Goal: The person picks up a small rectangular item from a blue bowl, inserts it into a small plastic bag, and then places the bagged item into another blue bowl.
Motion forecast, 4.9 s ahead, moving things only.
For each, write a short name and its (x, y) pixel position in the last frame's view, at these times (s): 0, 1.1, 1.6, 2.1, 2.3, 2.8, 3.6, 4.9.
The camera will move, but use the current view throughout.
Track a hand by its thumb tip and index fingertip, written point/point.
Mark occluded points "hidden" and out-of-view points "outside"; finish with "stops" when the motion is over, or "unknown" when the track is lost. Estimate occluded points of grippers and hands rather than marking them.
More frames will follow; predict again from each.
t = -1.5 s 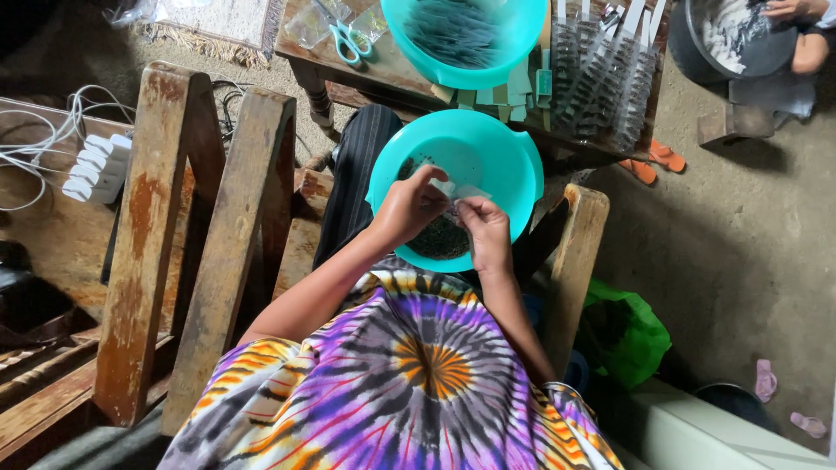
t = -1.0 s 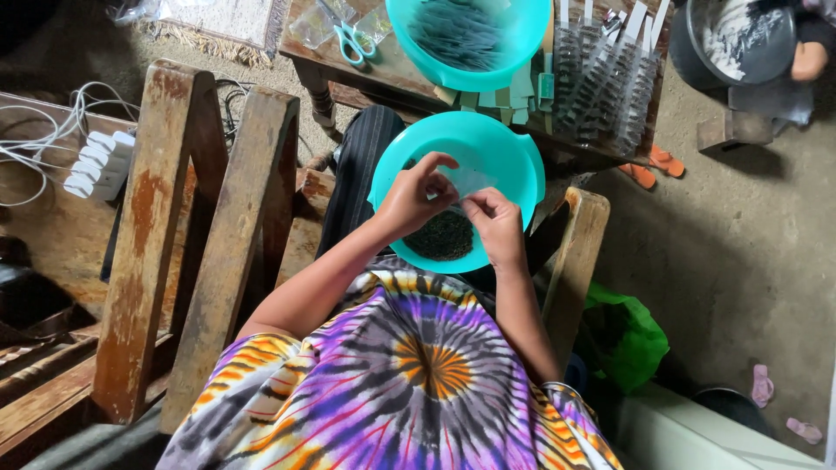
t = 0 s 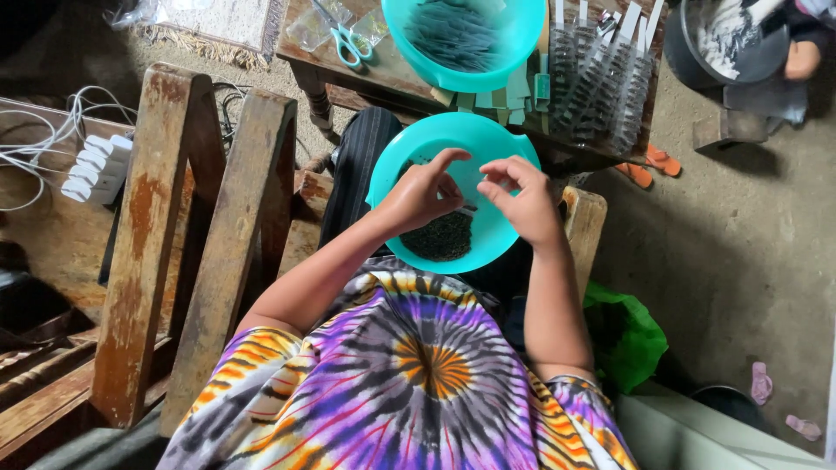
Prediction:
small clear plastic bag: (478, 180) outside hidden hidden hidden hidden hidden hidden
left hand: (458, 203)/(470, 158) (441, 197)/(441, 152) (441, 191)/(439, 154) (408, 169)/(411, 139) (415, 172)/(416, 144) (428, 177)/(428, 157) (437, 172)/(437, 178) (433, 169)/(442, 181)
right hand: (477, 185)/(482, 172) outside outside (446, 171)/(442, 166) (436, 204)/(445, 180) (450, 177)/(457, 173) (474, 175)/(473, 181) (431, 216)/(436, 223)

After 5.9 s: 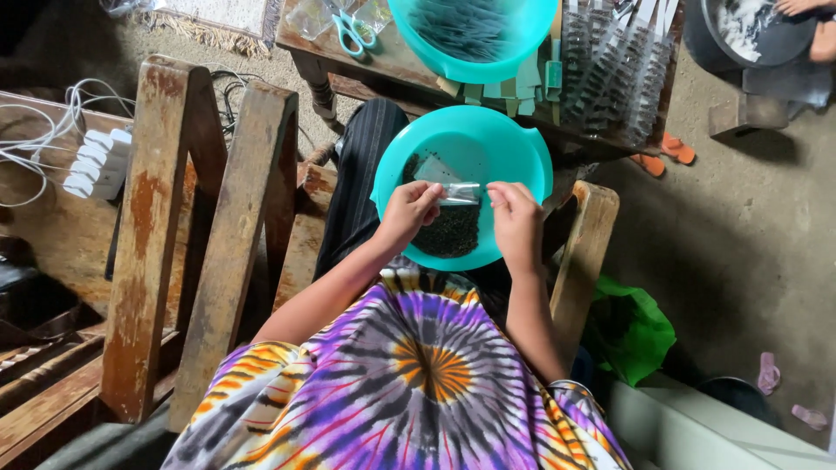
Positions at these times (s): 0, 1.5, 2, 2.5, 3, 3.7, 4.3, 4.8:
left hand: (441, 185)/(446, 196) (442, 188)/(449, 190) (455, 201)/(453, 194) (457, 189)/(454, 183) (457, 182)/(459, 177) (455, 192)/(448, 185) (453, 196)/(451, 189) (467, 199)/(468, 190)
right hand: (493, 190)/(488, 187) (480, 196)/(479, 194) (469, 182)/(469, 187) (452, 190)/(464, 182) (468, 181)/(469, 189) (455, 210)/(461, 207) (482, 192)/(482, 185) (472, 191)/(475, 193)

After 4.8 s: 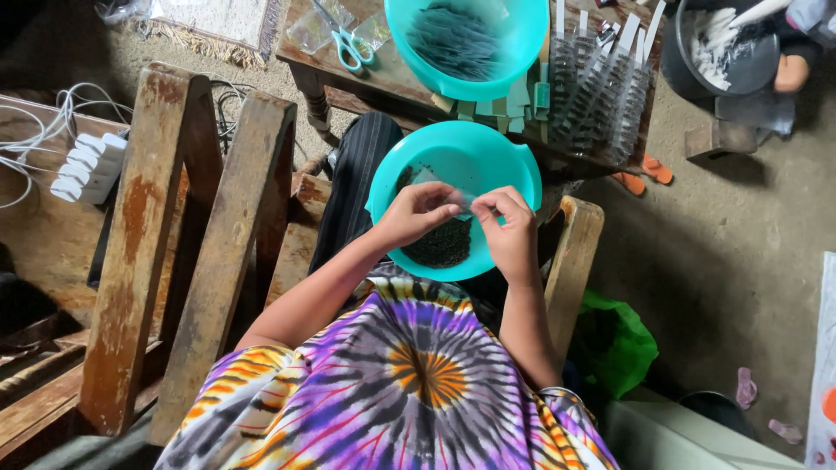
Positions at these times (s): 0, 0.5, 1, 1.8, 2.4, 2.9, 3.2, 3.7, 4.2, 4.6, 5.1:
small clear plastic bag: (465, 204) (462, 204) (467, 196) (472, 201) (475, 199) (473, 192) (467, 194) (511, 36) (489, 1) (476, 30) hidden
left hand: (466, 211)/(466, 202) (456, 207)/(458, 200) (458, 209)/(454, 184) (461, 203)/(462, 200) (457, 209)/(466, 186) (453, 205)/(460, 178) (453, 211)/(463, 179) (451, 219)/(441, 166) (439, 214)/(433, 173) (442, 216)/(437, 174) (417, 210)/(426, 181)
right hand: (472, 203)/(474, 205) (455, 216)/(460, 204) (467, 206)/(468, 211) (468, 210)/(472, 217) (470, 212)/(476, 219) (481, 206)/(477, 208) (473, 201)/(475, 190) (518, 23)/(519, 27) outside (481, 26)/(491, 10) (476, 108)/(483, 102)

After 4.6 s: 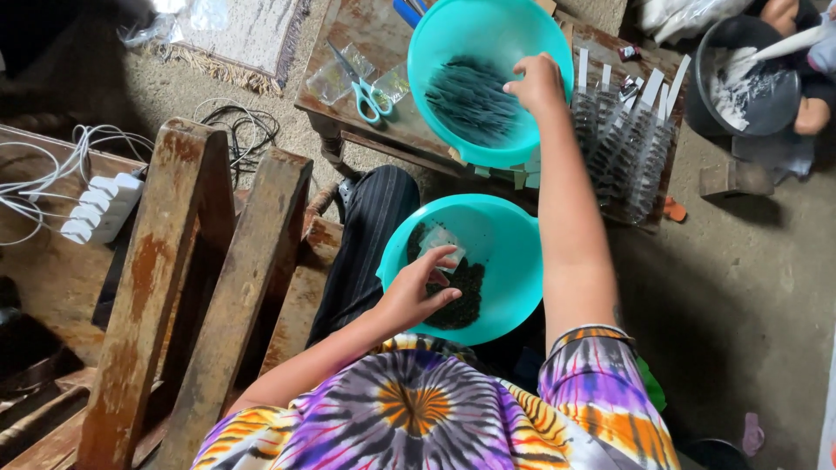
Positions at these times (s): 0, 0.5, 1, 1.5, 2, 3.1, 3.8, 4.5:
small clear plastic bag: hidden hidden hidden (447, 247) (454, 260) (478, 288) (466, 276) (475, 282)
left hand: (458, 295)/(456, 250) (432, 285)/(443, 258) (434, 281)/(445, 263) (432, 273)/(439, 255) (453, 269)/(451, 231) (457, 272)/(461, 289) (446, 266)/(450, 275) (454, 268)/(457, 277)
right hand: (505, 86)/(516, 69) (501, 192)/(508, 186) (453, 260)/(461, 249) (453, 262)/(460, 252) (471, 266)/(474, 268) (525, 291)/(508, 303) (459, 296)/(461, 296) (494, 287)/(494, 278)

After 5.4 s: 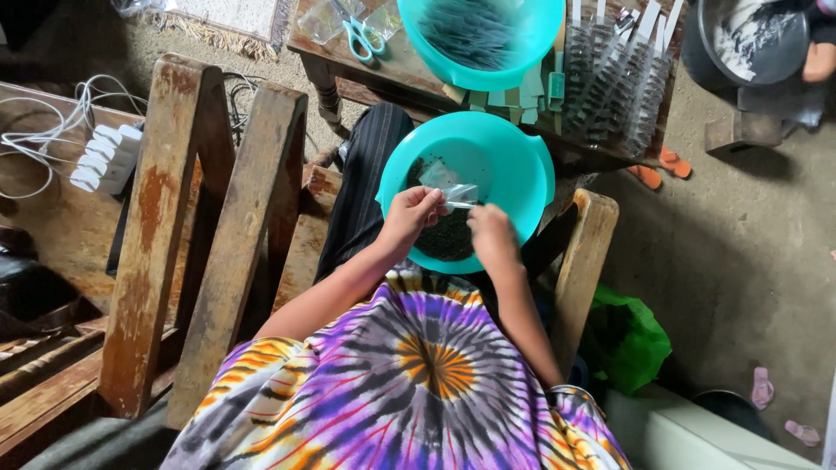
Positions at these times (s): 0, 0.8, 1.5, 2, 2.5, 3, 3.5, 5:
small clear plastic bag: (458, 197) (459, 198) (463, 200) (458, 198) (466, 206) (470, 201) (472, 197) (473, 185)
left hand: (440, 190)/(444, 200) (440, 191)/(445, 202) (445, 193)/(448, 204) (448, 196)/(453, 198) (465, 217)/(466, 191) (472, 212)/(471, 173) (469, 208)/(474, 169) (461, 199)/(474, 158)
right hand: (469, 222)/(470, 224) (472, 221)/(478, 222) (491, 202)/(490, 199) (461, 211)/(466, 203) (482, 211)/(476, 211) (480, 197)/(483, 207) (475, 202)/(477, 211) (476, 189)/(479, 188)

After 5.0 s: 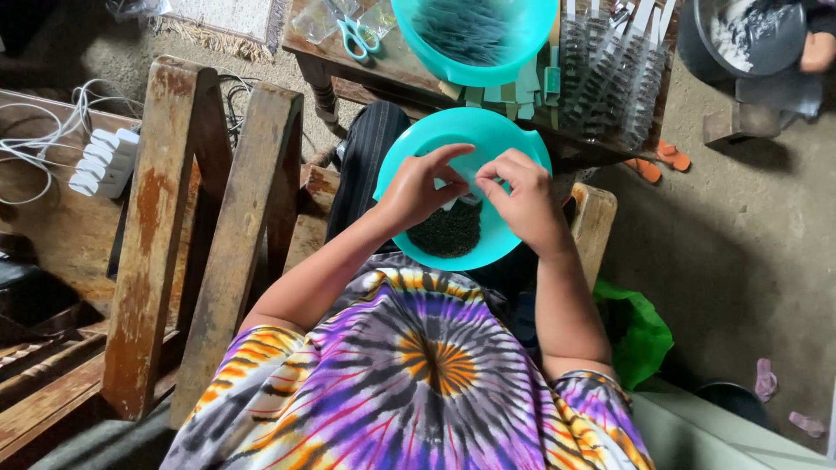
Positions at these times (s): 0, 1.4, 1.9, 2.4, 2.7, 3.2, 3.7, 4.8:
small clear plastic bag: (473, 175) outside hidden hidden hidden hidden hidden hidden
small clear plastic bag: hidden hidden hidden hidden (445, 176) (455, 176) (464, 175) (456, 171)
left hand: (461, 189)/(474, 147) (452, 195)/(452, 165) (441, 188)/(447, 168) (413, 174)/(423, 153) (427, 179)/(432, 158) (443, 181)/(450, 156) (458, 171)/(461, 167) (442, 161)/(444, 173)
right hand: (476, 179)/(479, 178) outside outside (459, 173)/(459, 167) (452, 193)/(462, 181) (468, 178)/(466, 177) (473, 171)/(473, 172) (440, 223)/(446, 221)

